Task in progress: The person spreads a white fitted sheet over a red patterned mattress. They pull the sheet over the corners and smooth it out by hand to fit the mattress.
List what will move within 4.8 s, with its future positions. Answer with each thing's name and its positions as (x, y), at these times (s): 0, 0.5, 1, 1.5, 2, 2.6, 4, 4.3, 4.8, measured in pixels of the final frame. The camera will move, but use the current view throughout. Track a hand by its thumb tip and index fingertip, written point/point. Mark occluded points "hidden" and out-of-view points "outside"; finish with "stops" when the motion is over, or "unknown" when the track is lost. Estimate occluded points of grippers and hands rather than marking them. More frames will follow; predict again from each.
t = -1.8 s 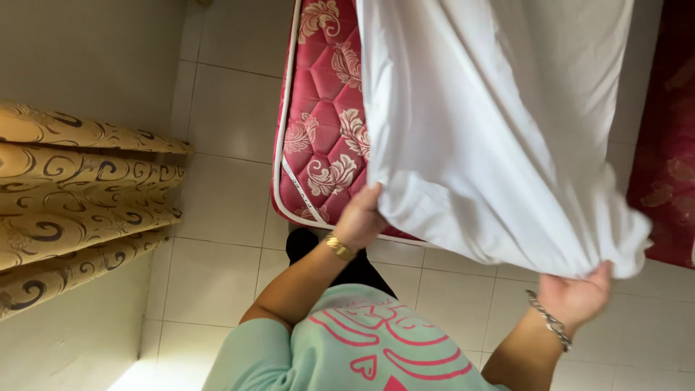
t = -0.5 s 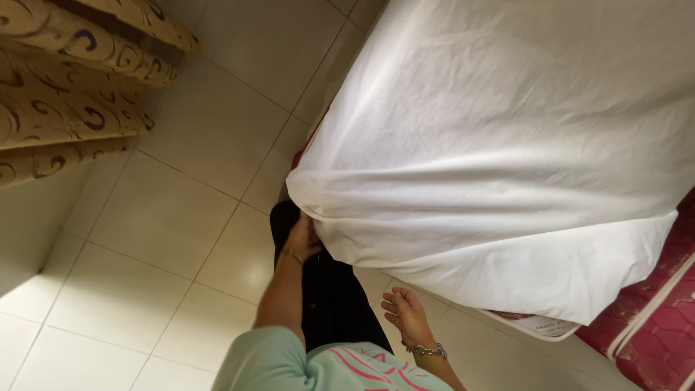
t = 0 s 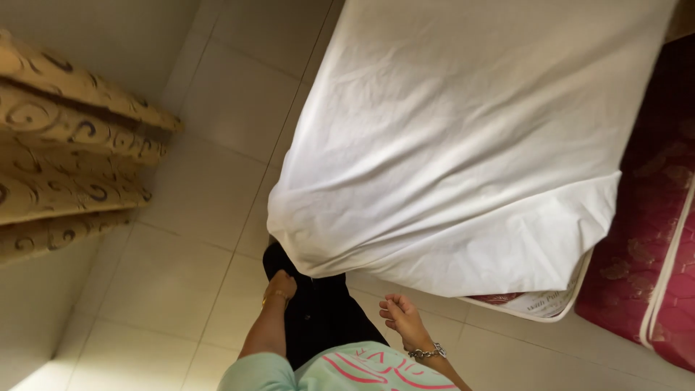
left hand: (293, 275)/(289, 276) (324, 258)/(322, 256) (345, 369)/(341, 363) outside outside outside outside outside outside
right hand: (390, 301)/(386, 297) (395, 319)/(391, 311) outside outside outside outside outside outside outside

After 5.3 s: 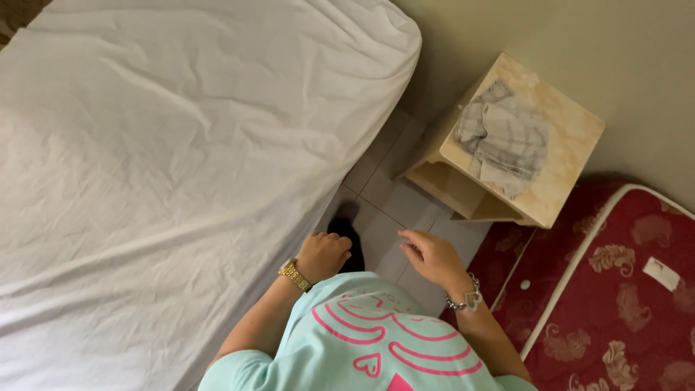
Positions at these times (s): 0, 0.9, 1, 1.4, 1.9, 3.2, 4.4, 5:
white fitted sheet: (179, 168) (240, 84) (243, 86) (255, 79) (259, 79) (192, 131) stops
left hand: (350, 256)/(346, 252) (372, 116)/(363, 108) (372, 117)/(361, 103) (370, 108)/(372, 102) (371, 106)/(369, 99) (364, 138)/(359, 136) (318, 289)/(316, 287) outside
right hand: (404, 247)/(402, 234) (406, 78)/(409, 75) (400, 69)/(411, 61) (421, 27)/(419, 31) (411, 70)/(406, 76) (401, 114)/(398, 109) (325, 225)/(316, 220) outside

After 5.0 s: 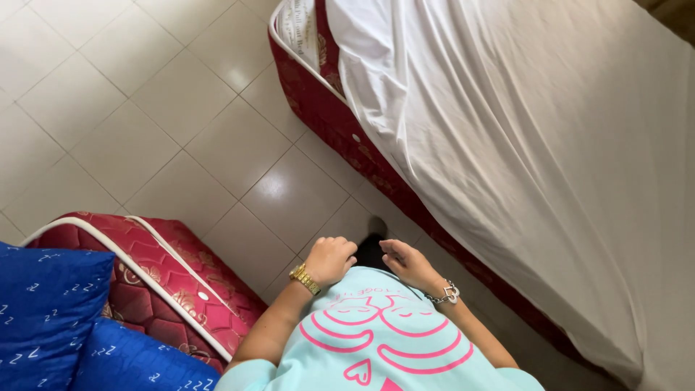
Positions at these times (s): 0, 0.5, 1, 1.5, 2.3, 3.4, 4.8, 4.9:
white fitted sheet: (538, 147) (538, 147) (538, 147) (457, 53) (438, 20) (410, 42) (517, 88) (517, 88)
left hand: (354, 262)/(351, 256) (332, 175)/(330, 167) (315, 95)/(316, 89) (284, 41)/(286, 39) (317, 30)/(326, 37) (285, 38)/(293, 43) (248, 96)/(243, 99) (260, 101)/(256, 104)
right hand: (386, 258)/(382, 246) (356, 179)/(350, 169) (340, 103)/(336, 99) (327, 90)/(332, 88) (301, 39)/(311, 26) (287, 76)/(295, 67) (301, 154)/(309, 156) (299, 148)/(307, 151)

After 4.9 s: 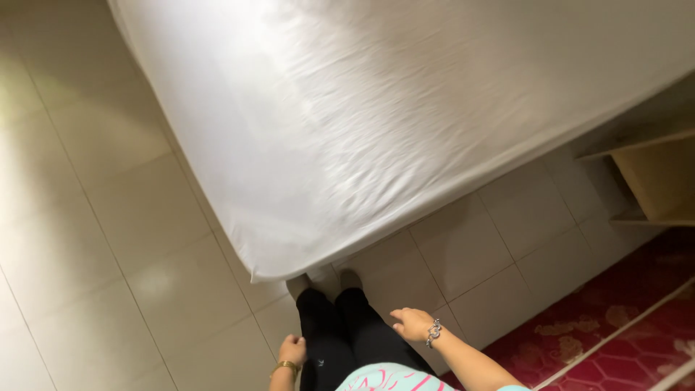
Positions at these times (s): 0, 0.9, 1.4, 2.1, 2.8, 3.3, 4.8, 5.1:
left hand: (302, 335)/(301, 339) (383, 326)/(385, 317) (382, 328)/(376, 324) (366, 322)/(358, 319) (449, 334)/(442, 326) (560, 330)/(553, 321) outside outside
right hand: (395, 326)/(392, 314) (419, 323)/(420, 305) (417, 327)/(420, 314) (393, 332)/(395, 310) (477, 353)/(484, 331) (585, 365)/(590, 343) outside outside

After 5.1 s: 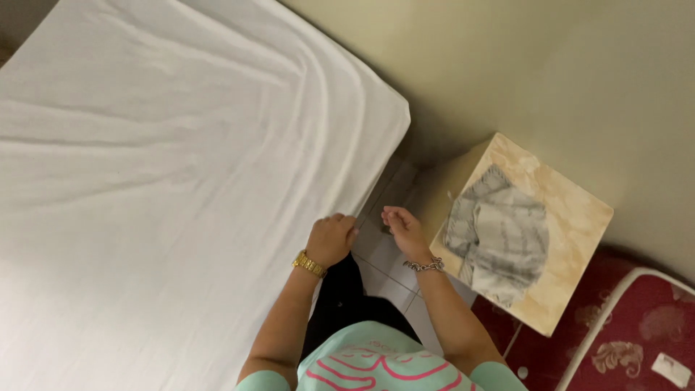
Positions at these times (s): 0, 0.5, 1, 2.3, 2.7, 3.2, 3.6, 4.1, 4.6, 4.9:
white fitted sheet: (179, 179) (218, 173) (228, 184) (156, 206) outside stops
left hand: (356, 232)/(351, 230) (365, 179)/(358, 159) (356, 173)/(348, 154) (351, 229)/(347, 208) (297, 344)/(279, 331) outside outside outside outside outside
right hand: (390, 214)/(384, 210) (399, 171)/(395, 172) (391, 152)/(383, 154) (369, 221)/(367, 202) (356, 261)/(335, 222) outside outside outside outside outside

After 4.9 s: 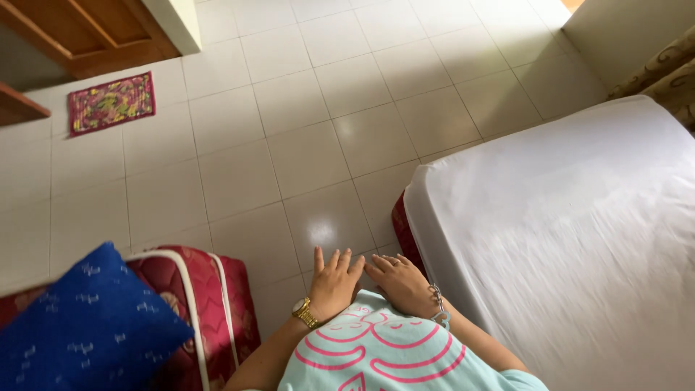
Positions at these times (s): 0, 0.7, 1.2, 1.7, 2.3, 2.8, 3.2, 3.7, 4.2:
left hand: (357, 278)/(360, 257) (377, 128)/(388, 102) (404, 82)/(419, 70) (437, 46)/(466, 31) (512, 27)/(546, 16) (593, 12)/(629, 3) outside (690, 15)/outside outside
right hand: (377, 290)/(366, 265) (386, 127)/(389, 105) (412, 85)/(420, 70) (445, 32)/(453, 23) (530, 11)/(540, 8) (601, 2)/(613, 0) outside outside outside

